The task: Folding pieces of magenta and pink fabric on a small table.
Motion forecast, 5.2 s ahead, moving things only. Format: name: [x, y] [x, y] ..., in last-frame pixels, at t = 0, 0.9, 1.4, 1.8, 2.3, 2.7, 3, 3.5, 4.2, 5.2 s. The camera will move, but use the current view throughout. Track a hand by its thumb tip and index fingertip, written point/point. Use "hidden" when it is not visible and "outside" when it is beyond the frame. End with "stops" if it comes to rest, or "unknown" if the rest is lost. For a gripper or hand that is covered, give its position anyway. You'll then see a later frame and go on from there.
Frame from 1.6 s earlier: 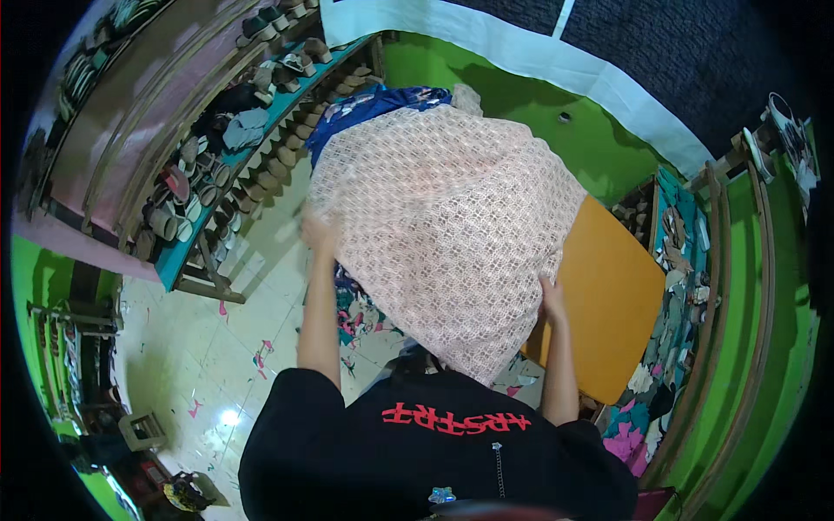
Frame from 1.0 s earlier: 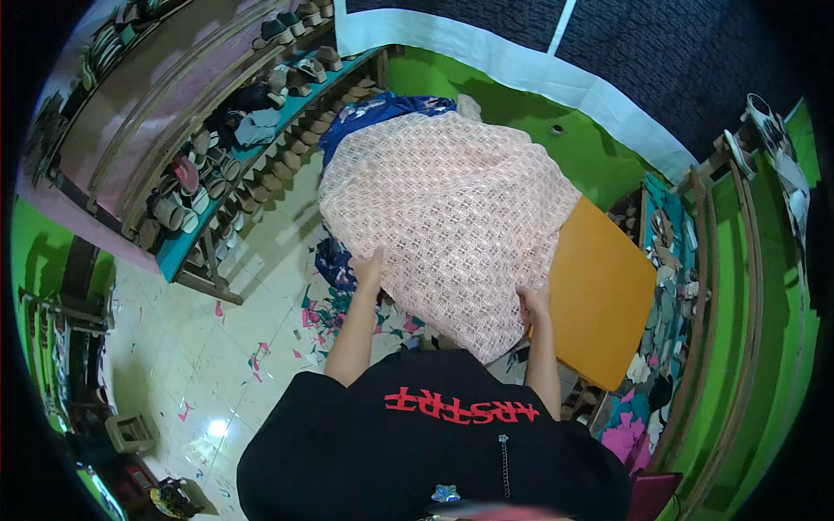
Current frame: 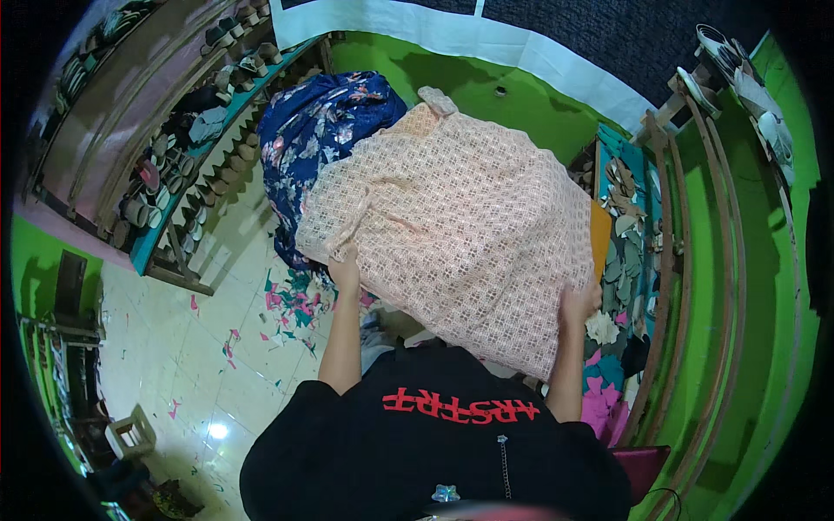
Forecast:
light pink lace fabric: [459, 234] [437, 228] [436, 228] [441, 181] [508, 88] [452, 199] [448, 219] [424, 221] [395, 315] [412, 255]
left hand: [356, 251]/[343, 244] [352, 258]/[376, 261] [347, 257]/[366, 255] [357, 152]/[382, 147] outside [358, 133]/[374, 128] [336, 190]/[354, 193] [336, 222]/[353, 221] [300, 328]/[328, 315] [301, 185]/[343, 168]
right hand: [568, 286]/[592, 277] [461, 253]/[482, 230] [526, 320]/[551, 318] [515, 292]/[507, 289] [636, 187]/[637, 182] [563, 314]/[574, 296] [569, 337]/[565, 318] [509, 363]/[548, 368] [438, 417]/[436, 406] [491, 436]/[510, 426]

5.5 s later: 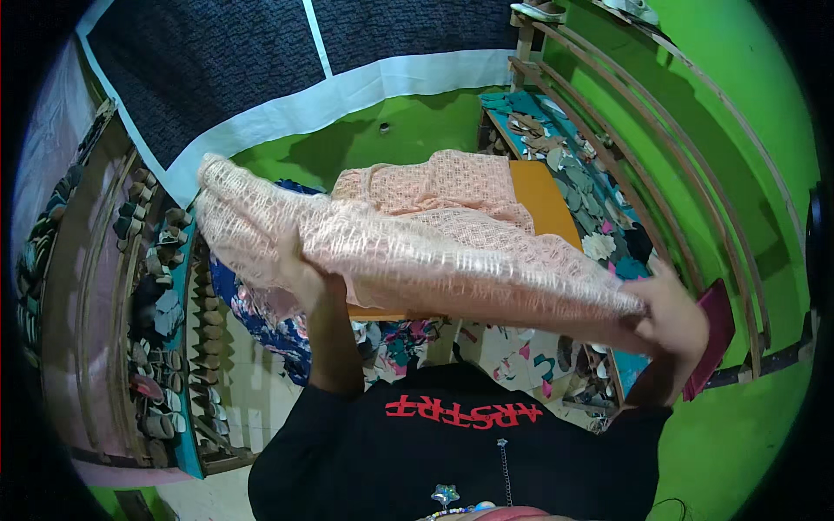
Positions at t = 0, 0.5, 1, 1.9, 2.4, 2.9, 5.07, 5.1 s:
light pink lace fabric: [424, 241] [425, 152] [419, 193] [424, 203] [428, 227] [427, 229] [426, 223] [425, 221]
left hand: [285, 226]/[303, 200] [347, 99]/[334, 112] [414, 198]/[397, 189] [358, 218]/[360, 229] [365, 303]/[363, 312] [386, 266]/[361, 248] [382, 186]/[362, 174] [379, 184]/[359, 173]
right hand: [634, 326]/[620, 305] [475, 82]/[481, 63] [471, 192]/[480, 178] [494, 254]/[495, 243] [532, 301]/[551, 288] [481, 267]/[501, 249] [497, 186]/[507, 168] [499, 183]/[509, 165]

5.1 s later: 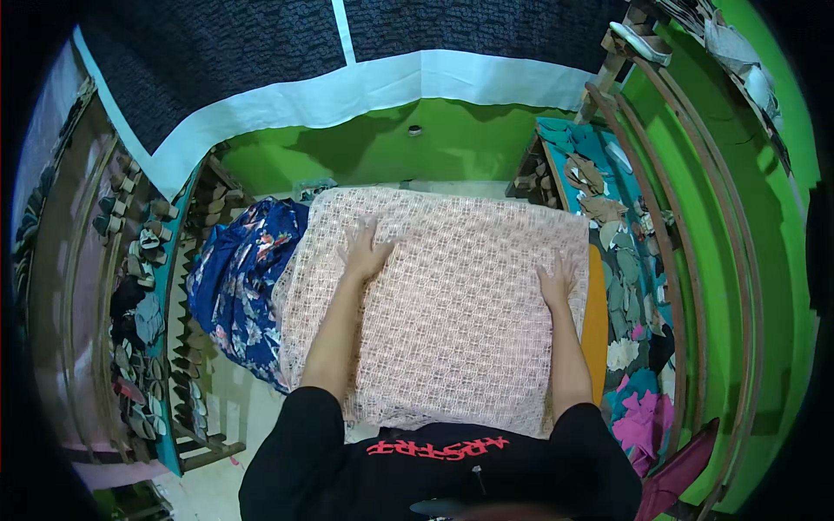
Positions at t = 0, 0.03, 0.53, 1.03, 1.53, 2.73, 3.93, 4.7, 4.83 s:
light pink lace fabric: [440, 307] [439, 307] [435, 302] [432, 321] [424, 313] [435, 318] [428, 378] [440, 292] [441, 293]
left hand: [393, 248]/[369, 221] [389, 246]/[366, 220] [333, 308]/[309, 282] [329, 383]/[301, 367] [312, 372]/[305, 365] [391, 390]/[410, 375] [339, 384]/[340, 344] [377, 264]/[369, 249] [404, 251]/[394, 249]

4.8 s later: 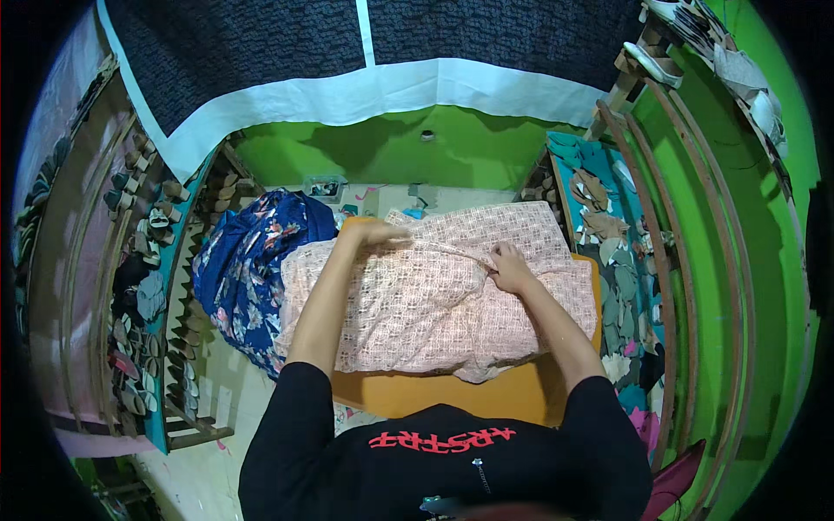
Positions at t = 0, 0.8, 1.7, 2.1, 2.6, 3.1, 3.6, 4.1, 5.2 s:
light pink lace fabric: [440, 293] [446, 325] [443, 330] [442, 326] [442, 330] [440, 324] [440, 326] [439, 320] [430, 320]
left hand: [409, 249]/[399, 247] [467, 270]/[476, 254] [430, 236]/[430, 226] [429, 246]/[436, 219] [439, 263]/[437, 290] [419, 277]/[411, 262] [372, 271]/[376, 259] [436, 265]/[437, 251] [421, 244]/[427, 239]
right hand: [492, 270]/[493, 258] [486, 286]/[472, 271] [475, 300]/[474, 261] [476, 288]/[465, 253] [464, 305]/[460, 288] [461, 270]/[461, 258] [459, 275]/[459, 259] [455, 269]/[463, 263] [452, 294]/[474, 264]

